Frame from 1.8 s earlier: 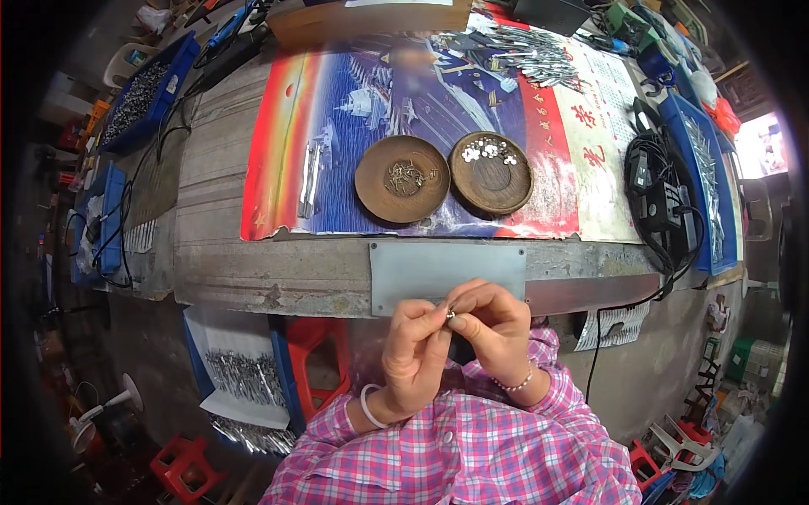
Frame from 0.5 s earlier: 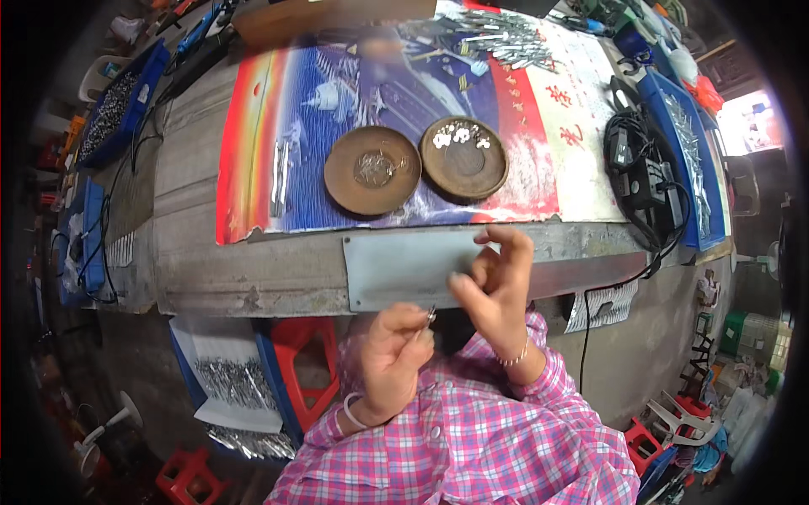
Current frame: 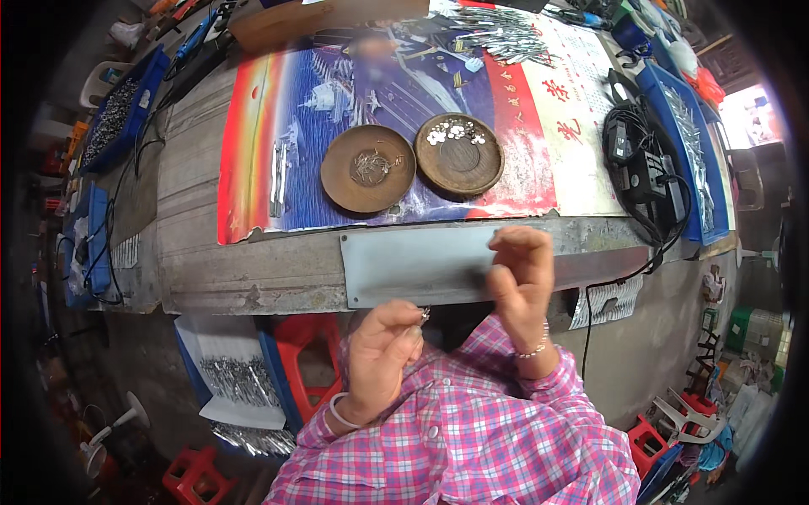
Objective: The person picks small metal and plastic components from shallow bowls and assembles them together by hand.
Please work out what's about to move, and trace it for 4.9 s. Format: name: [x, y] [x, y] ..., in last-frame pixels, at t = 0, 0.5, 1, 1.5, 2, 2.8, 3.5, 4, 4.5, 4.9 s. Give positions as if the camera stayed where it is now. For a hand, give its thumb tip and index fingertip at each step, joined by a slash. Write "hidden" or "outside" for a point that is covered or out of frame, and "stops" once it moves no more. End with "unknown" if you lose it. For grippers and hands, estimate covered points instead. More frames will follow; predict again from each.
small slim metal assembly: [423, 314] [462, 281] [446, 275] [439, 274] [432, 273] [446, 299] [442, 306] [438, 305] stops
left hand: [413, 333]/[414, 317] [441, 289]/[458, 277] [442, 290]/[463, 273] [421, 296]/[446, 274] [431, 286]/[457, 271] [441, 321]/[441, 288] [443, 334]/[437, 304] [433, 332]/[427, 302] stops
right hand: [485, 266]/[508, 237] [528, 261]/[520, 267] [528, 257]/[516, 266] [523, 262]/[514, 271] [518, 263]/[511, 273] [436, 304]/[449, 300] [431, 312]/[447, 308] [431, 310]/[441, 305] [424, 314]/[437, 307] [423, 312]/[434, 309]

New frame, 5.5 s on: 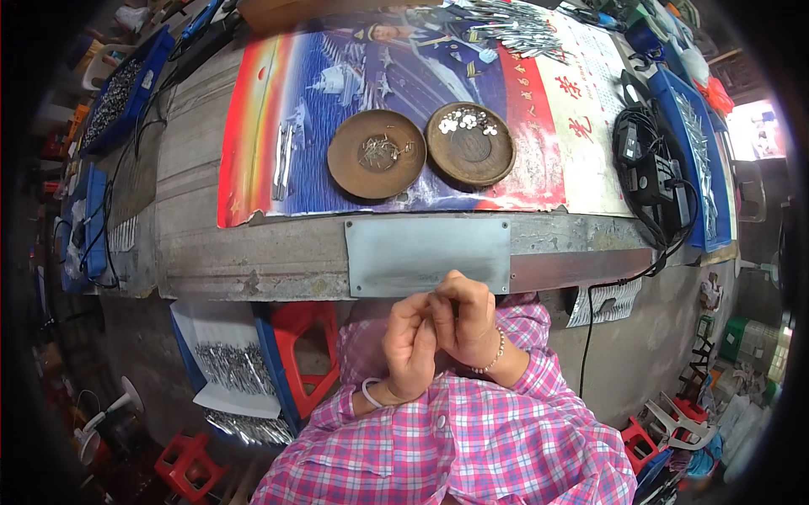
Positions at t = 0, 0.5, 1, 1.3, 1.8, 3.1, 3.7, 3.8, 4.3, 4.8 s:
small slim metal assembly: [431, 297] [429, 307] [434, 300] [461, 304] [442, 303] [445, 311] [436, 303] [431, 317] [432, 299] [425, 301]
left hand: [433, 319]/[429, 292] [422, 326]/[416, 300] [428, 327]/[426, 303] [449, 326]/[460, 292] [433, 326]/[433, 302] [432, 333]/[434, 302] [427, 330]/[426, 303] [423, 334]/[422, 308] [420, 320]/[418, 295] [419, 322]/[418, 292]
right hand: [429, 297]/[441, 284] [428, 314]/[436, 304] [438, 309]/[444, 304] [467, 298]/[470, 301] [432, 310]/[442, 306] [434, 320]/[441, 313] [430, 316]/[437, 311] [433, 317]/[439, 311] [432, 302]/[439, 297] [428, 315]/[432, 307]

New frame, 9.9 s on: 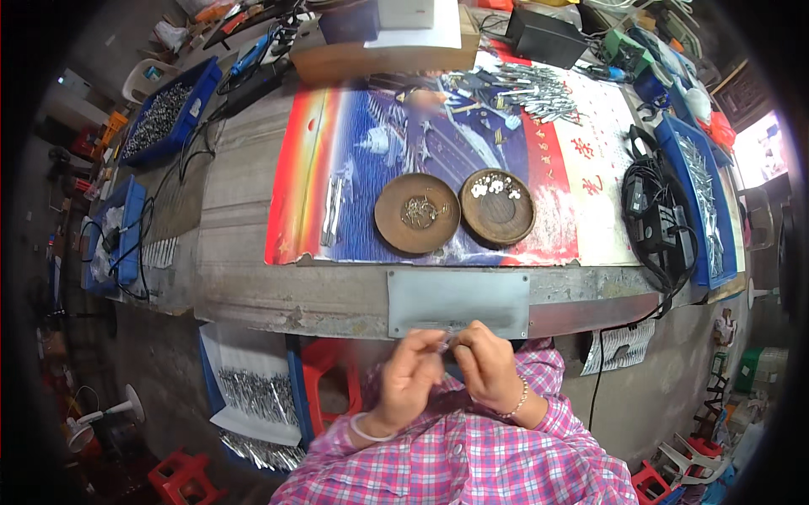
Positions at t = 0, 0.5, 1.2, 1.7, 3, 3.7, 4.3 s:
left hand: [434, 358]/[436, 332] [305, 200]/[306, 189] [304, 199]/[301, 183] [302, 197]/[299, 177] [431, 317]/[429, 287] [445, 317]/[440, 290] [441, 314]/[438, 288]
right hand: [453, 352]/[455, 345] [471, 323]/[476, 320] [441, 324]/[459, 330] [440, 323]/[458, 327] [443, 312]/[449, 317] [441, 318]/[443, 310] [442, 316]/[438, 304]

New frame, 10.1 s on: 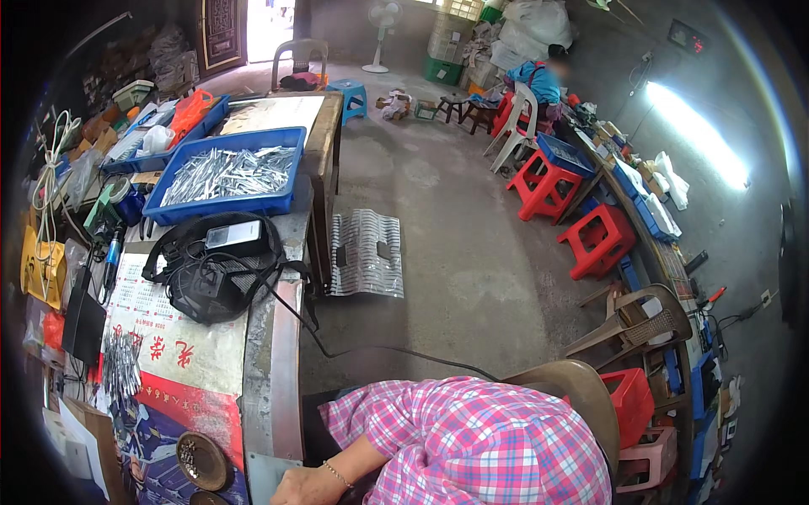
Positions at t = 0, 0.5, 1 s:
right hand: outside outside outside/[287, 504]

